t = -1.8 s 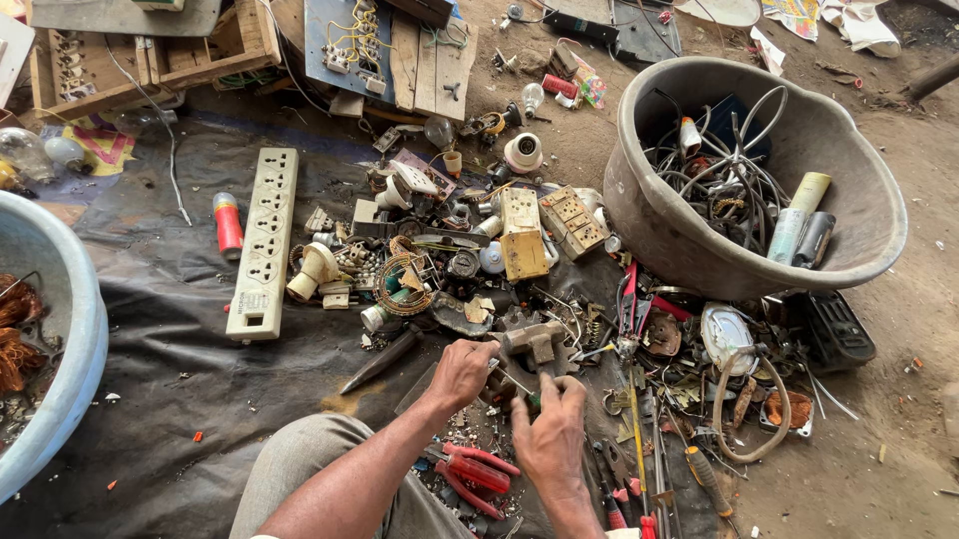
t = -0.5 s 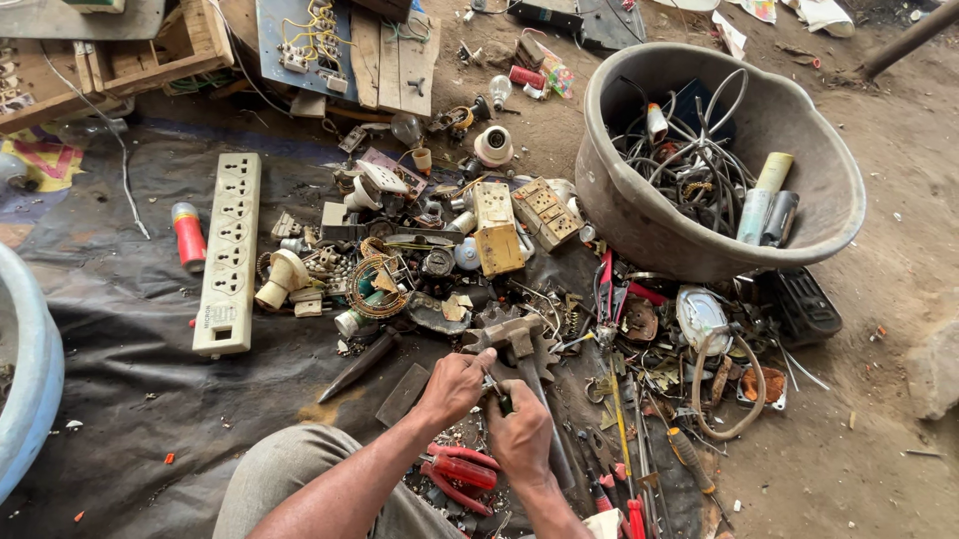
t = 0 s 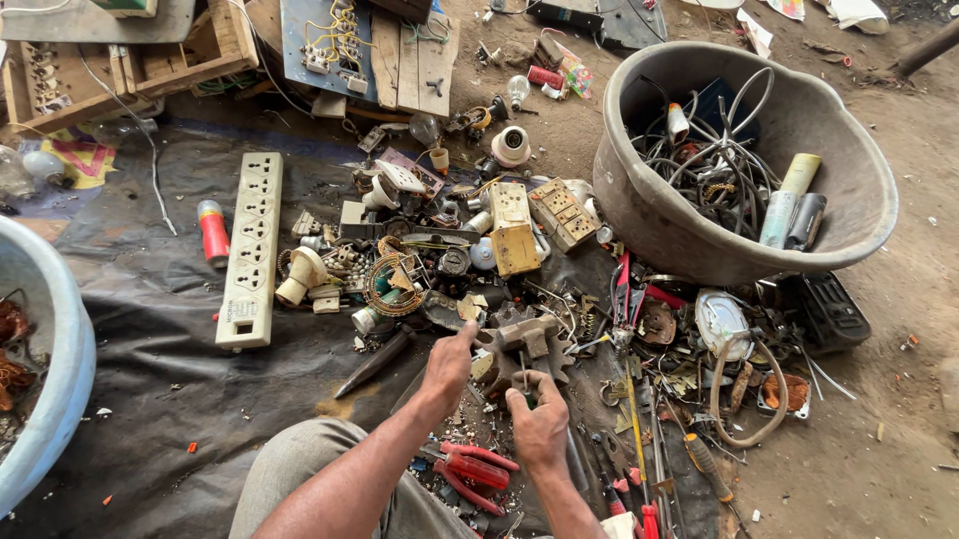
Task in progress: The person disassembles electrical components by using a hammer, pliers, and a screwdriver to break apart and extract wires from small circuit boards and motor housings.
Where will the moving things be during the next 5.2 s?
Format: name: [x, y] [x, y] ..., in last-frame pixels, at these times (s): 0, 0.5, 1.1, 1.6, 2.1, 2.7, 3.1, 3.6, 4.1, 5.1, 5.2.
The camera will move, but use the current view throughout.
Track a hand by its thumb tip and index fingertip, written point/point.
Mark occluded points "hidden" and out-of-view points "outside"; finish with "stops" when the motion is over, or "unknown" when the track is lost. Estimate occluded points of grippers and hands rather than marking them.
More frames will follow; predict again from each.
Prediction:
green-handled screwdriver: [529, 392] [526, 392] [498, 409] [500, 410] [502, 413] [507, 412] stops
left hand: [471, 318]/[471, 354] [467, 319]/[494, 353] [484, 326]/[494, 345] [486, 327]/[496, 347] [503, 347]/[508, 374] [495, 336]/[506, 360] [498, 340]/[508, 360] [492, 334]/[503, 355] stops
right hand: [512, 388]/[512, 379] [505, 390]/[516, 371] [500, 412]/[490, 400] [502, 410]/[490, 400] [499, 421]/[491, 409] [498, 416]/[506, 415] [508, 411]/[511, 414] [502, 407]/[511, 403] [498, 410]/[512, 406] [508, 415]/[522, 400] [497, 423]/[523, 387]

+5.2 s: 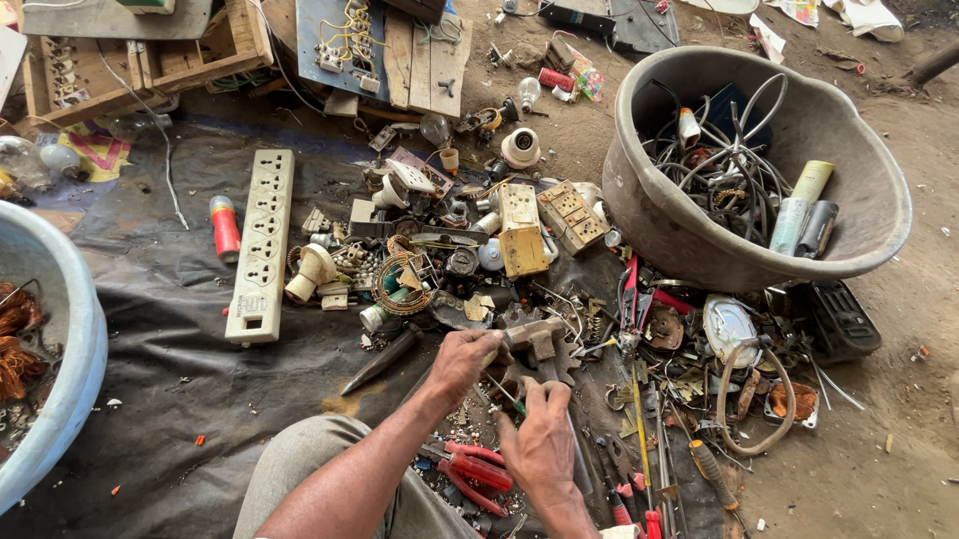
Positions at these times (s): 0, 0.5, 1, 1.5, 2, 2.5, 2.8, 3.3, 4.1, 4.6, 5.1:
small dark electrical switch body: [489, 359] [498, 364] [504, 371] [505, 371] [504, 370] [488, 354] [494, 358] stops
small beige cover plate: [487, 359] [495, 364] [504, 368] [505, 370] [504, 369] [488, 351] [494, 358] [496, 359] hidden hidden hidden
left hand: [498, 332]/[506, 354] [500, 333]/[514, 356] [509, 340]/[522, 359] [508, 336]/[523, 359] [499, 327]/[520, 358] [482, 312]/[505, 336] [500, 323]/[514, 347] [503, 323]/[517, 351] [500, 326]/[519, 360] stops
right hand: [504, 419]/[530, 385] [508, 388]/[502, 395] [512, 391]/[514, 387] [508, 388]/[508, 391] [510, 394]/[513, 387] [508, 414]/[497, 400] [509, 408]/[496, 398] [515, 406]/[498, 397] [526, 409]/[528, 406] [522, 409]/[533, 397] [526, 403]/[536, 385]

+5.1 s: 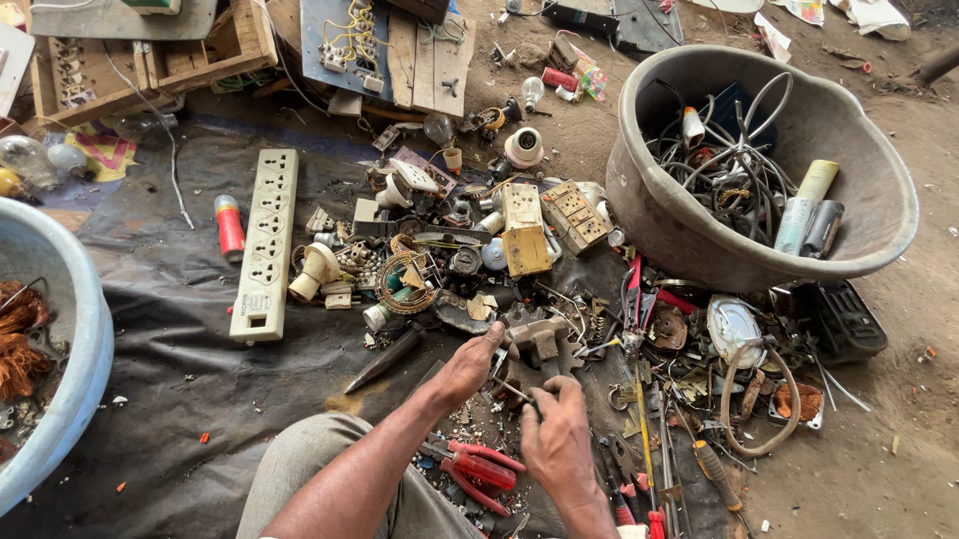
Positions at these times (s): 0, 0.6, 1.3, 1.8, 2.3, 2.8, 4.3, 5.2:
green-handled screwdriver: [529, 401] [532, 401] [529, 399] [526, 402] [522, 401] [529, 401] [542, 425] [526, 417]
small dark electrical switch body: [498, 362] [497, 361] [497, 362] [502, 369] [502, 367] [508, 374] [518, 366] [487, 351]
left hand: [495, 322]/[515, 357] [496, 320]/[516, 357] [493, 320]/[514, 358] [502, 327]/[519, 367] [503, 327]/[518, 367] [510, 336]/[519, 375] [499, 327]/[519, 325] [490, 319]/[511, 327]
right hand: [526, 403]/[536, 386] [523, 413]/[545, 383] [525, 404]/[536, 393] [519, 403]/[528, 397] [517, 405]/[526, 399] [510, 391]/[500, 394] [537, 382]/[528, 371] [528, 398]/[509, 381]

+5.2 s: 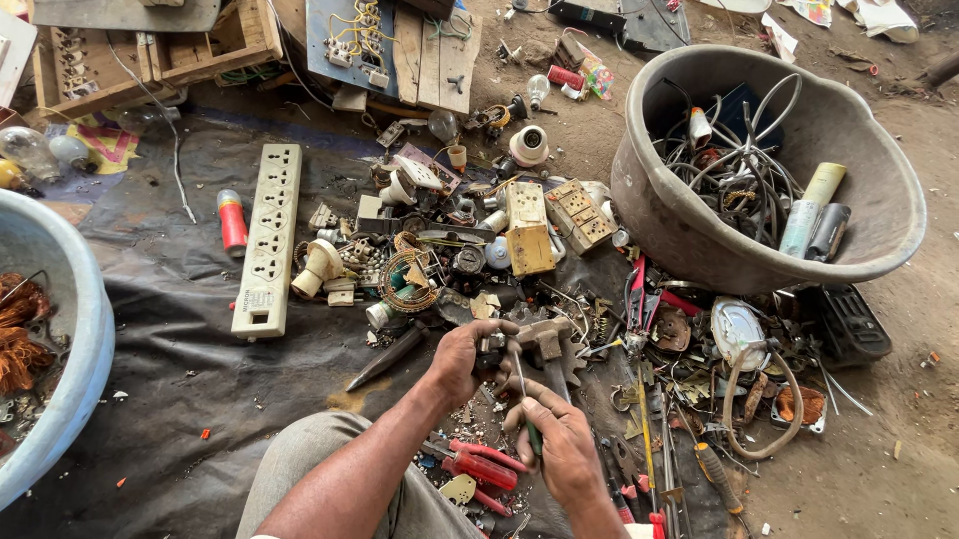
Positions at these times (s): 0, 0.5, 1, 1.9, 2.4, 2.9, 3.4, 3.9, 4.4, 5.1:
left hand: [492, 320]/[514, 328] [493, 320]/[517, 340] [479, 307]/[521, 340] [507, 327]/[514, 352] [506, 330]/[514, 353] [506, 329]/[514, 352] [512, 338]/[515, 363] [511, 340]/[513, 366] [504, 327]/[512, 359] [502, 328]/[510, 360]
right hand: [531, 399]/[512, 382] [528, 398]/[508, 387] [527, 398]/[511, 386] [532, 399]/[512, 384] [530, 397]/[514, 384] [532, 396]/[514, 383] [529, 395]/[511, 396] [524, 404]/[532, 378] [511, 405]/[529, 406] [527, 397]/[540, 385]

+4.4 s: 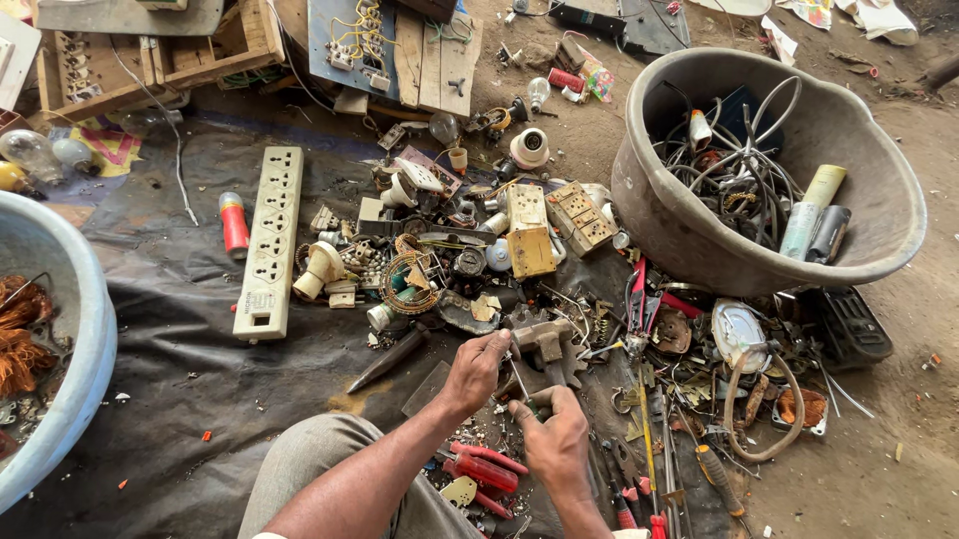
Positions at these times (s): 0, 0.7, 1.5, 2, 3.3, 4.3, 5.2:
small dark electrical switch body: [503, 358] [505, 358] [508, 365] [512, 378] [491, 349] [495, 350] [505, 358]
left hand: [505, 328]/[514, 360] [504, 329]/[511, 361] [511, 337]/[511, 368] [524, 352]/[518, 375] [473, 313]/[501, 339] [488, 318]/[508, 348] [507, 330]/[513, 359]
right hand: [512, 406]/[530, 406] [528, 398]/[541, 386] [531, 395]/[530, 402] [525, 405]/[533, 407] [534, 383]/[505, 371] [519, 401]/[506, 384] [527, 397]/[518, 399]

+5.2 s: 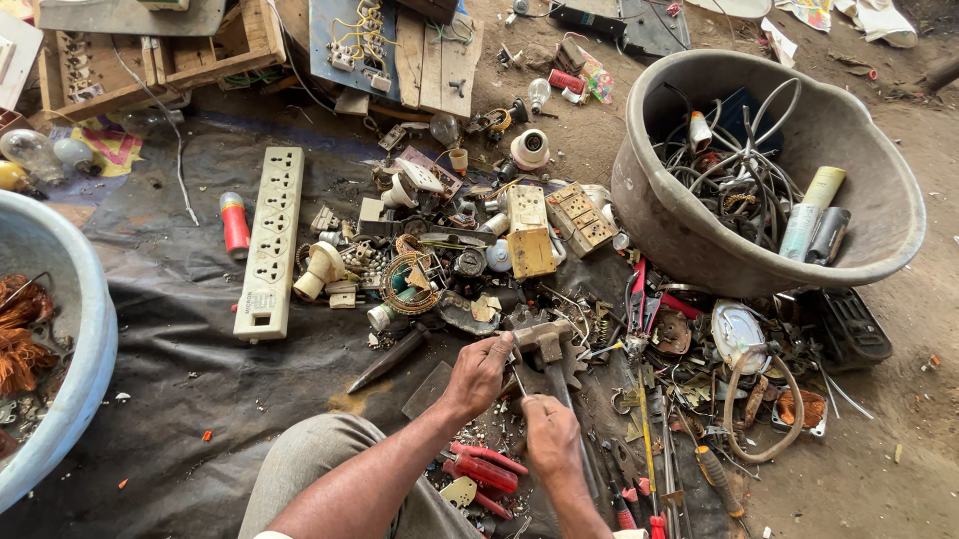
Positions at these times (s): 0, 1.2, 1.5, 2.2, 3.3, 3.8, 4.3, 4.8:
small dark electrical switch body: [506, 359] [510, 369] [512, 373] [511, 371] [513, 380] stops
left hand: [508, 332]/[514, 361] [518, 343]/[507, 369] [523, 349]/[512, 370] [520, 345]/[504, 375] [511, 335]/[531, 364] [508, 334]/[529, 372] [503, 328]/[524, 368] [521, 341]/[529, 371]
right hand: [528, 399]/[519, 400] [526, 403]/[524, 398] [518, 404]/[521, 397] [523, 403]/[523, 399] [497, 399]/[524, 381] [497, 404]/[523, 388] [511, 395]/[518, 378] [534, 378]/[519, 394]

